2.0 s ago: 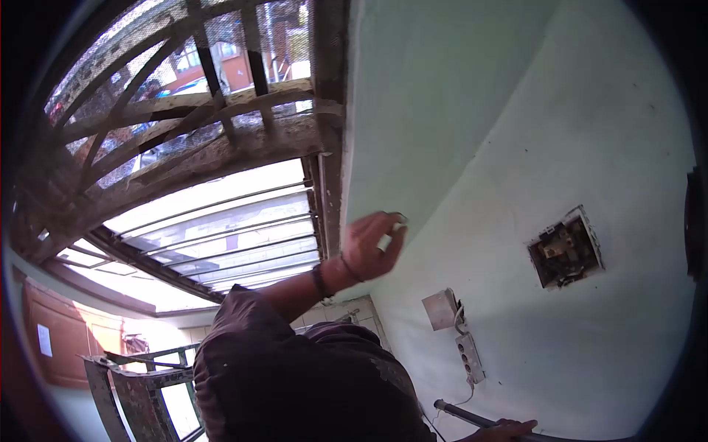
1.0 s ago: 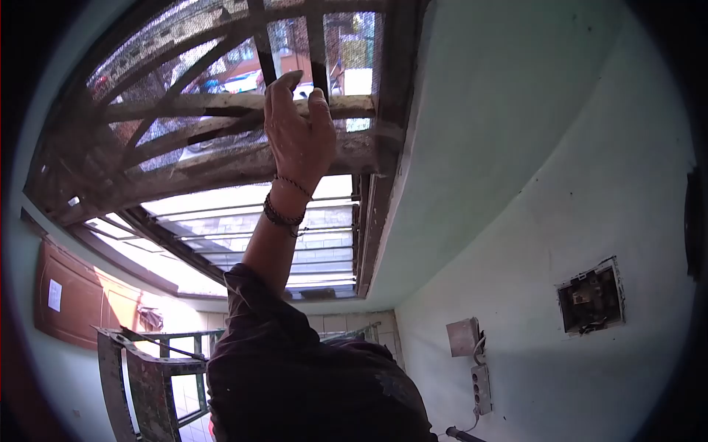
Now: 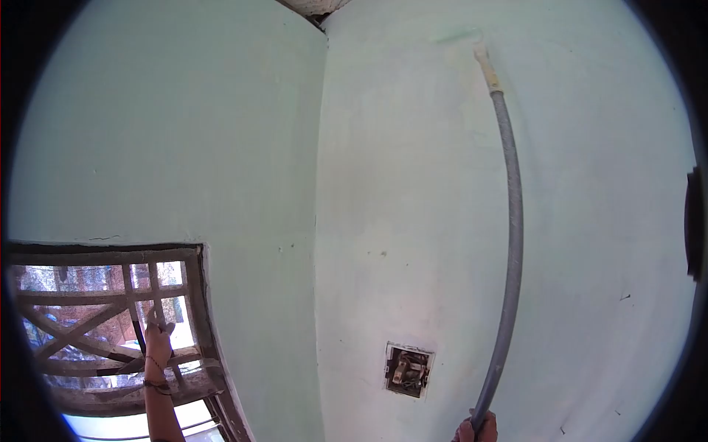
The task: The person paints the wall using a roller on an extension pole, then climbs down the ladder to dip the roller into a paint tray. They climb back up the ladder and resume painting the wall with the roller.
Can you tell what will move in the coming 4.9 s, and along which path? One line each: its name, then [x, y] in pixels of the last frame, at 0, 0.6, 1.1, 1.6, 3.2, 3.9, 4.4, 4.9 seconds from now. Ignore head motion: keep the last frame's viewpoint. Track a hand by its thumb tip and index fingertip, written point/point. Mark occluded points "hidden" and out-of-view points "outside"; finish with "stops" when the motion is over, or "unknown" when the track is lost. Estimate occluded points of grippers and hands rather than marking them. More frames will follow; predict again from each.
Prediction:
paint roller on gray extension pole: [515, 249] [467, 179] [380, 188] [369, 174] [376, 222] [316, 128] [327, 138] [328, 123]
left hand: [171, 326]/[159, 310] [169, 328]/[164, 328] [170, 331]/[162, 327] [172, 331]/[166, 325] [353, 291]/[360, 288] [345, 169]/[331, 153] [354, 188]/[336, 168] [361, 162]/[342, 144]
right hand: [470, 420]/[470, 414] [462, 335]/[454, 321] [372, 298]/[370, 295] [363, 279]/[360, 278] [339, 431]/[339, 430] [333, 272]/[332, 281] [340, 287]/[341, 298] [348, 257]/[349, 272]

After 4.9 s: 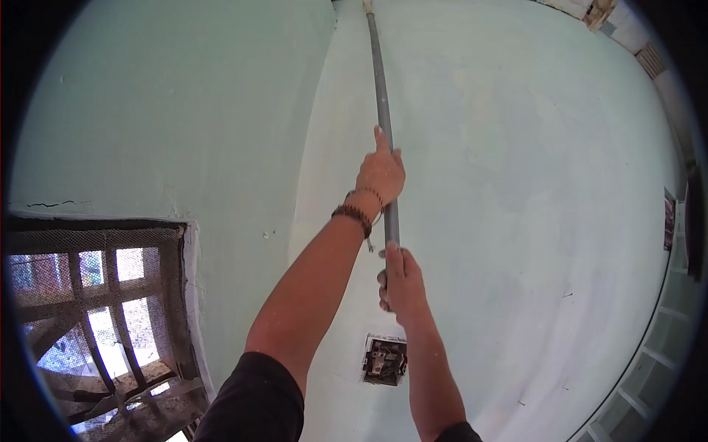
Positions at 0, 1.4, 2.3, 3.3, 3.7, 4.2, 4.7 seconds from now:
paint roller on gray extension pole: [383, 110] [368, 183] [362, 202] [336, 224] [332, 284] [332, 275] [334, 291]
left hand: [397, 157]/[373, 133] [375, 294]/[351, 260] [366, 332]/[344, 302] [329, 356]/[312, 319] [323, 417]/[307, 391] [323, 420]/[313, 409] [323, 429]/[315, 423]
right hand: [392, 250]/[381, 265] [353, 371]/[354, 374] [347, 396]/[348, 396] [311, 410]/[314, 408] outside [320, 304]/[317, 307] [318, 322]/[317, 331]

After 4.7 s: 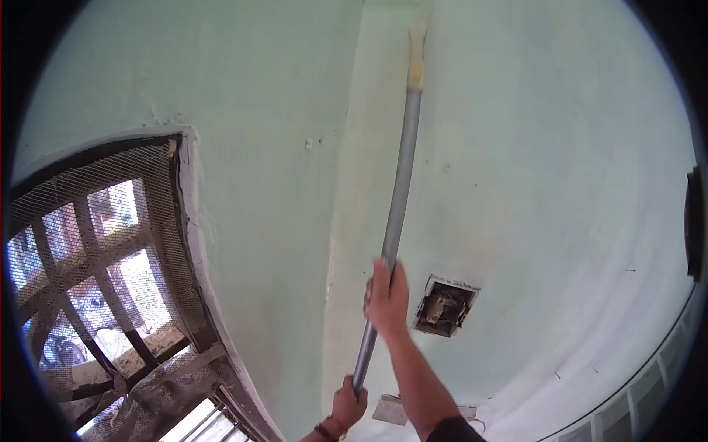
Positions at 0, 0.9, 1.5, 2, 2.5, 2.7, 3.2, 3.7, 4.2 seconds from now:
paint roller on gray extension pole: [396, 221] [391, 268] [381, 297] [375, 312] [392, 348] [391, 355] [383, 351] [376, 369] [392, 347]
left hand: [363, 389]/[355, 382] [362, 410]/[354, 404] [356, 424]/[349, 419] [351, 426]/[346, 422] outside/[344, 441] outside outside outside outside
right hand: [377, 265]/[374, 276] [367, 315]/[371, 323] [359, 350]/[362, 354] [354, 358]/[359, 362] [352, 399]/[354, 403] [361, 401]/[363, 405] [349, 396]/[352, 402] [342, 412]/[341, 411] [358, 391]/[360, 399]

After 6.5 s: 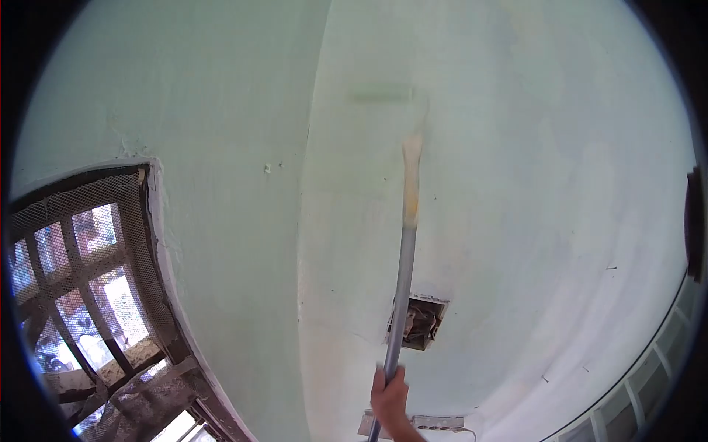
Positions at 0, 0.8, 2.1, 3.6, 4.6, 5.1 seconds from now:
paint roller on gray extension pole: hidden [411, 222] [427, 153] [416, 367] [418, 363] [422, 344]

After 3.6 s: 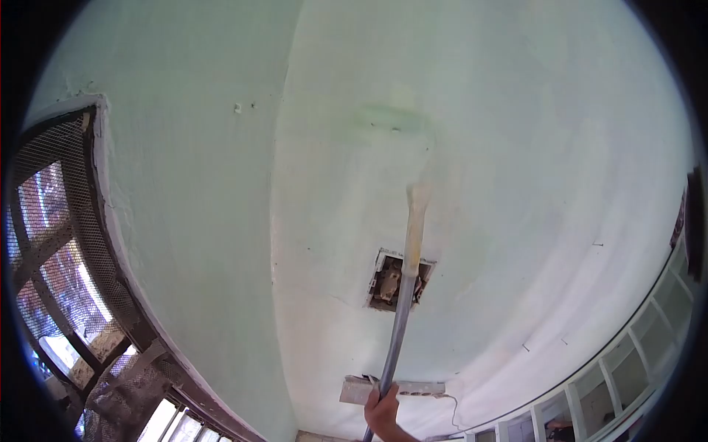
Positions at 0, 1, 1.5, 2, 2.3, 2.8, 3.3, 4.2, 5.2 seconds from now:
paint roller on gray extension pole: [398, 331] [401, 328] [406, 308] [418, 239] [462, 119] [478, 105] [445, 215] [500, 52] [461, 242]
left hand: [381, 439]/outside outside [380, 429]/[378, 435] [378, 392]/[373, 399] [419, 335]/[409, 361] [425, 325]/[426, 360] [401, 386]/[400, 408] [468, 281]/[464, 313] [403, 410]/[401, 421]
right hand: [374, 386]/[386, 380] [385, 377]/[377, 388] [398, 349]/[390, 364] [409, 280]/[401, 291] [461, 131]/[449, 159] [472, 113]/[467, 137] [427, 268]/[436, 264] [490, 39]/[487, 73] [449, 294]/[441, 308]

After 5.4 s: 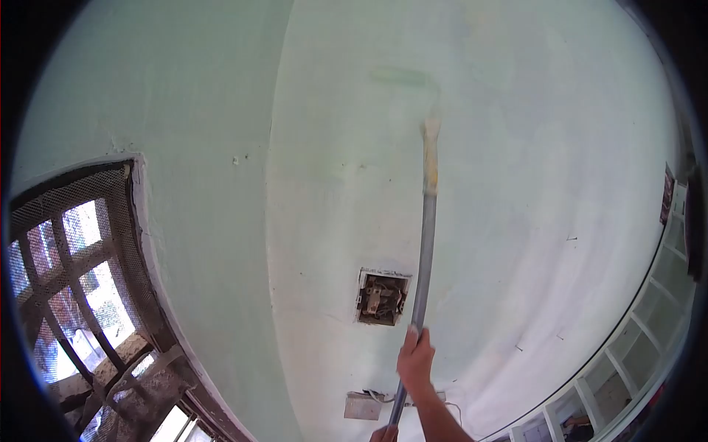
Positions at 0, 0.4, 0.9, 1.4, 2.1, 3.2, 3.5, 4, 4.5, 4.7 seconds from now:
paint roller on gray extension pole: [424, 282] [435, 237] [529, 387] outside outside outside outside outside outside outside
left hand: [393, 427]/[393, 434] [410, 385]/[412, 400] outside outside outside [528, 357]/[527, 355] [526, 359]/[526, 356] [531, 359]/[525, 353] [524, 354]/[521, 351] [522, 350]/[519, 349]
right hand: [411, 328]/[413, 334] [433, 265]/[427, 279] [540, 373]/[519, 378] outside outside outside outside outside outside outside

